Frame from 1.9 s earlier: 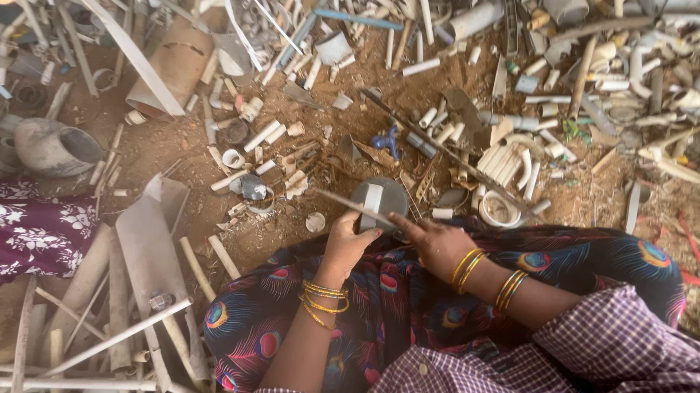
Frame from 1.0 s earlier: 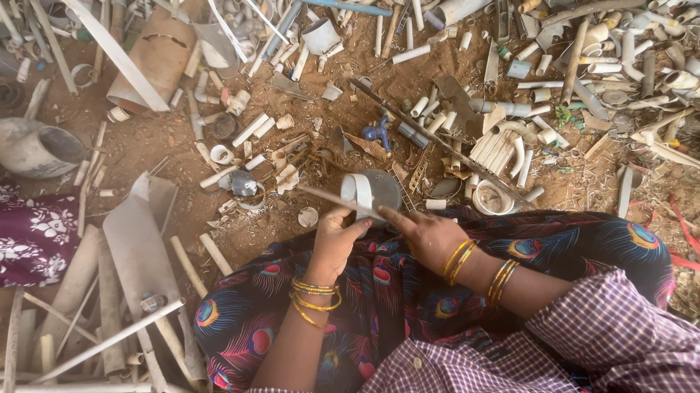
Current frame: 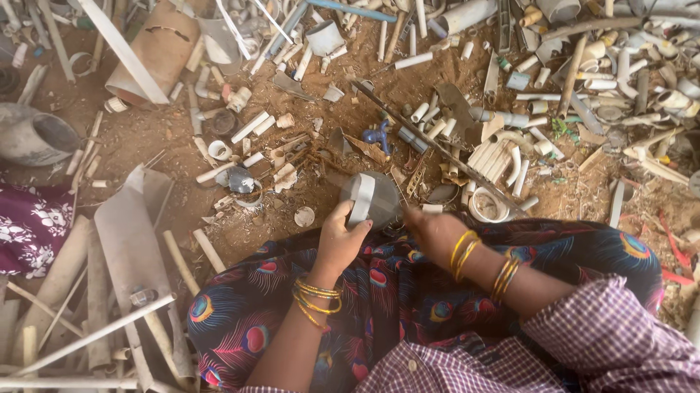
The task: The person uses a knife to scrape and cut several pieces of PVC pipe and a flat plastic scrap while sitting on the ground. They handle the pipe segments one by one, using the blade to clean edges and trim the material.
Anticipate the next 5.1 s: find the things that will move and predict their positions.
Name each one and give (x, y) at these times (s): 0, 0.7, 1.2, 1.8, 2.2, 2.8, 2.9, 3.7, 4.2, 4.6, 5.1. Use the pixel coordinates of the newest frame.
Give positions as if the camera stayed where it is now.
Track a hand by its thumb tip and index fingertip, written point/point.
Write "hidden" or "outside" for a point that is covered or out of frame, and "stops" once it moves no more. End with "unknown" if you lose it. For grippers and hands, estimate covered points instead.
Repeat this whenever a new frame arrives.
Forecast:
knife with green handle: (401, 196) (392, 178) (418, 162) (387, 174) (379, 193) (389, 175) (390, 176) (413, 157) (381, 181) (390, 187) (370, 205)
grey PVC pipe ring: (360, 200) (369, 203) (363, 201) (383, 213) (360, 193) (368, 198) (370, 201) (381, 199) (383, 212) (370, 202) (374, 202)
left hand: (369, 221)/(366, 208) (373, 218)/(367, 219) (365, 214)/(356, 218) (384, 225)/(373, 206) (373, 211)/(361, 200) (375, 215)/(365, 206) (376, 217)/(366, 207) (375, 219)/(372, 214) (388, 223)/(378, 206) (374, 216)/(365, 201) (374, 219)/(364, 205)
right hand: (409, 228)/(401, 208) (414, 211)/(419, 205) (420, 196)/(424, 199) (405, 219)/(409, 189) (405, 217)/(404, 203) (412, 210)/(416, 201) (413, 212)/(416, 200) (409, 205)/(408, 187) (403, 218)/(407, 194) (410, 213)/(421, 214) (402, 228)/(406, 221)

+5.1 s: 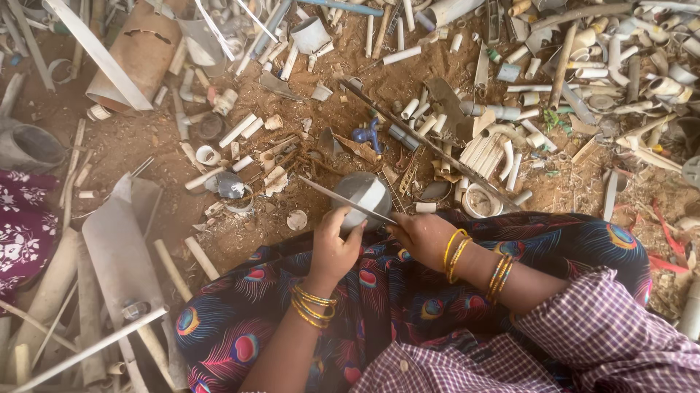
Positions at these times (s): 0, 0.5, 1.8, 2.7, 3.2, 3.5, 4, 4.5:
knife with green handle: (359, 207) (368, 192) (367, 198) (387, 200) (388, 198) (383, 211) (382, 232) (399, 229)
grey PVC pipe ring: (363, 204) (357, 208) (361, 212) (350, 217) (350, 204) (350, 204) (351, 203) (327, 205)
left hand: (364, 221)/(353, 207) (353, 222)/(347, 211) (354, 228)/(353, 213) (330, 201)/(338, 214) (337, 202)/(342, 220) (339, 206)/(343, 221) (340, 207)/(343, 222) (319, 201)/(327, 212)
right hand: (392, 229)/(396, 222) (400, 218)/(407, 211) (404, 227)/(404, 216) (431, 220)/(400, 199) (421, 217)/(400, 200) (405, 227)/(389, 212) (398, 241)/(385, 222) (421, 236)/(403, 228)

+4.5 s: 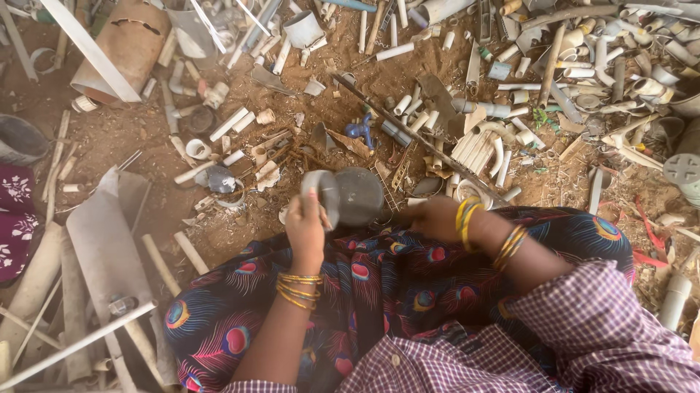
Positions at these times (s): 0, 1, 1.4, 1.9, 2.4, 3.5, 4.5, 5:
knife with green handle: (392, 222) (480, 101) (466, 107) (452, 113) (441, 118) (451, 97) (433, 73) (423, 49)
flat cream plastic scrap: (437, 99) (437, 99) (437, 99) (437, 99) (420, 103) (411, 102) (411, 102) (409, 91)
long thin dirty rod: (420, 140) (420, 140) (420, 140) (420, 140) (399, 152) (480, 191) stops
left hand: (311, 195)/(319, 206) (257, 213)/(260, 193) (350, 204)/(340, 185) (352, 195)/(344, 181) (358, 195)/(351, 182) (362, 214)/(352, 207) (370, 224)/(362, 206) (368, 233)/(360, 222)
right hand: (413, 228)/(395, 221) (495, 126)/(498, 126) (523, 125)/(535, 126) (505, 121)/(517, 119) (454, 134)/(458, 133) (467, 122)/(472, 117) (435, 99)/(439, 95) (421, 77)/(424, 76)

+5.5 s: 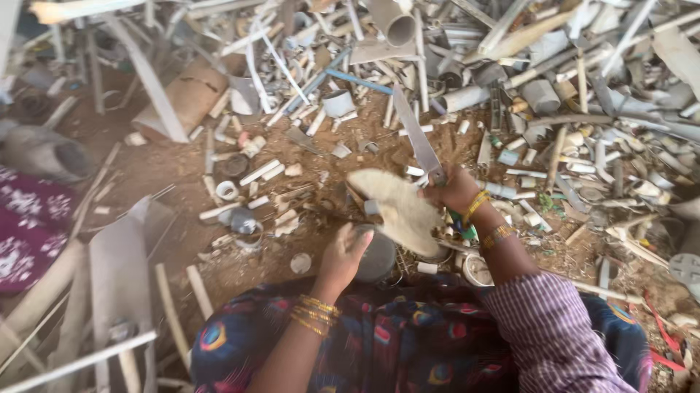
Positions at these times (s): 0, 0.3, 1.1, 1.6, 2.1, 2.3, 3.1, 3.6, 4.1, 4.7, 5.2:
knife with green handle: (422, 147) (404, 166) (399, 237) (395, 256) (389, 251) (396, 249) (378, 261) (376, 265) (387, 268) (403, 254) (403, 251)
flat cream plastic scrap: (396, 210) (382, 240) (317, 224) (327, 229) (341, 230) (337, 232) (330, 233) (327, 232) stops
left hand: (368, 234)/(355, 223) (385, 256)/(391, 253) (337, 236)/(331, 227) (345, 237)/(343, 232) (352, 238)/(356, 250) (350, 238)/(354, 250) (344, 240)/(346, 248) (339, 238)/(338, 232) (340, 233)/(342, 231) (341, 235)/(338, 232) (343, 239)/(342, 230)
right hand: (422, 192)/(437, 186) (406, 215)/(421, 208) (419, 272)/(408, 243) (418, 283)/(405, 255) (416, 297)/(409, 264) (419, 292)/(413, 261) (430, 298)/(412, 271) (435, 302)/(413, 269) (439, 303)/(416, 269) (445, 296)/(429, 265) (439, 294)/(426, 263)

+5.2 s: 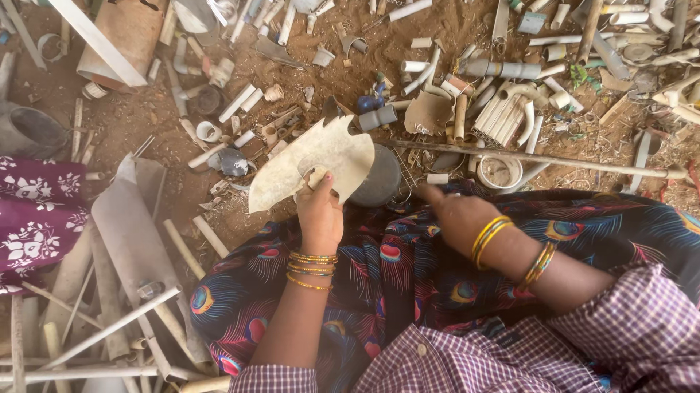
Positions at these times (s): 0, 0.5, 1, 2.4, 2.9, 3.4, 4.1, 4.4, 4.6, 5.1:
knife with green handle: (399, 182) (377, 192) (392, 187) (395, 183) (387, 199) (418, 140) (478, 134) (472, 118) (399, 151) (392, 157)
flat cream plastic scrap: (314, 163) (317, 166) (313, 165) (311, 165) (316, 164) (393, 203) (398, 162) (362, 149) (350, 149) (339, 146)
left hand: (329, 178)/(327, 167) (334, 178)/(332, 167) (329, 177)/(327, 169) (325, 175)/(326, 164) (331, 176)/(332, 166) (364, 213)/(377, 195) (360, 181)/(363, 174) (338, 178)/(344, 181) (334, 178)/(340, 180) (328, 176)/(334, 191)
right hand: (443, 224)/(426, 192) (443, 225)/(417, 196) (448, 225)/(427, 194) (448, 232)/(424, 203) (448, 226)/(421, 200) (420, 217)/(437, 193) (458, 142)/(466, 153) (471, 141)/(461, 151) (446, 191)/(433, 156) (451, 206)/(420, 168)

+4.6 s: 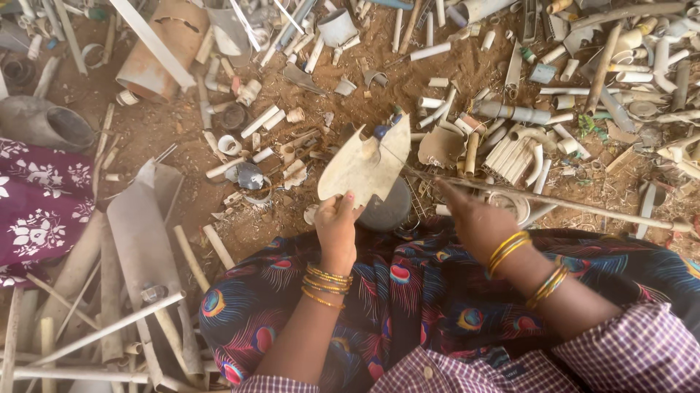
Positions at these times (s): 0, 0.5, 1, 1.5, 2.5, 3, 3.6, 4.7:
knife with green handle: (413, 170) (406, 175) (401, 195) (416, 191) (402, 206) (408, 208) (437, 195) (454, 149)
flat cream plastic scrap: (366, 166) (356, 163) (358, 164) (355, 162) (353, 157) (357, 159) (356, 161) (354, 178)
left hand: (349, 193)/(355, 195) (344, 191)/(348, 205) (345, 190)/(349, 211) (340, 190)/(347, 209) (336, 187)/(347, 196) (338, 189)/(348, 202) (338, 189)/(344, 190) (365, 197)/(367, 209)
right hand: (458, 210)/(446, 176) (462, 225)/(433, 187) (466, 226)/(436, 187) (455, 233)/(426, 191) (466, 234)/(439, 204) (463, 227)/(443, 201) (473, 212)/(456, 191) (464, 177)/(457, 165)

